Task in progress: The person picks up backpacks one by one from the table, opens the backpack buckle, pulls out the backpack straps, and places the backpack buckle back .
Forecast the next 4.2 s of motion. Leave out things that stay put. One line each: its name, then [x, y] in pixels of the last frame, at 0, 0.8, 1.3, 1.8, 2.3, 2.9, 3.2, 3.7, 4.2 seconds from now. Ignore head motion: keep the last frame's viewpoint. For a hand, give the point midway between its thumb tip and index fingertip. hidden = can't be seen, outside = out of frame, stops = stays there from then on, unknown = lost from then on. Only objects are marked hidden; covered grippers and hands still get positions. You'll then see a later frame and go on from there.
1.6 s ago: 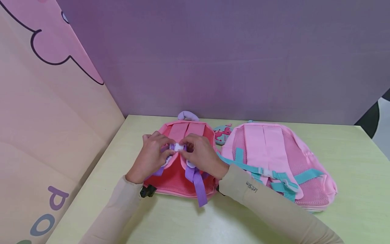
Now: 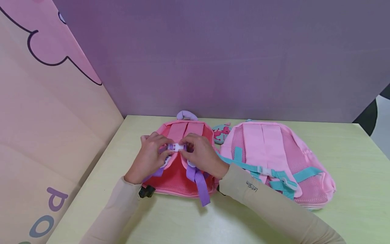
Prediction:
right hand: [187, 148] [188, 150] [189, 151] [189, 151] [190, 154] [190, 164] [190, 166] [190, 166] [190, 158]

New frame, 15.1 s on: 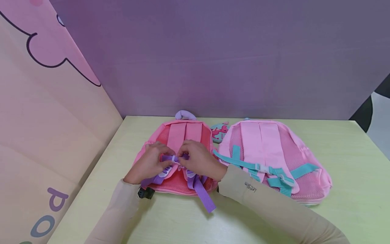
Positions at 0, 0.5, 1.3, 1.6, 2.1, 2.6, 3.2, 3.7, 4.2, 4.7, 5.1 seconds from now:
right hand: [187, 158] [190, 157] [192, 158] [189, 158] [201, 141] [194, 162] [186, 160] stops

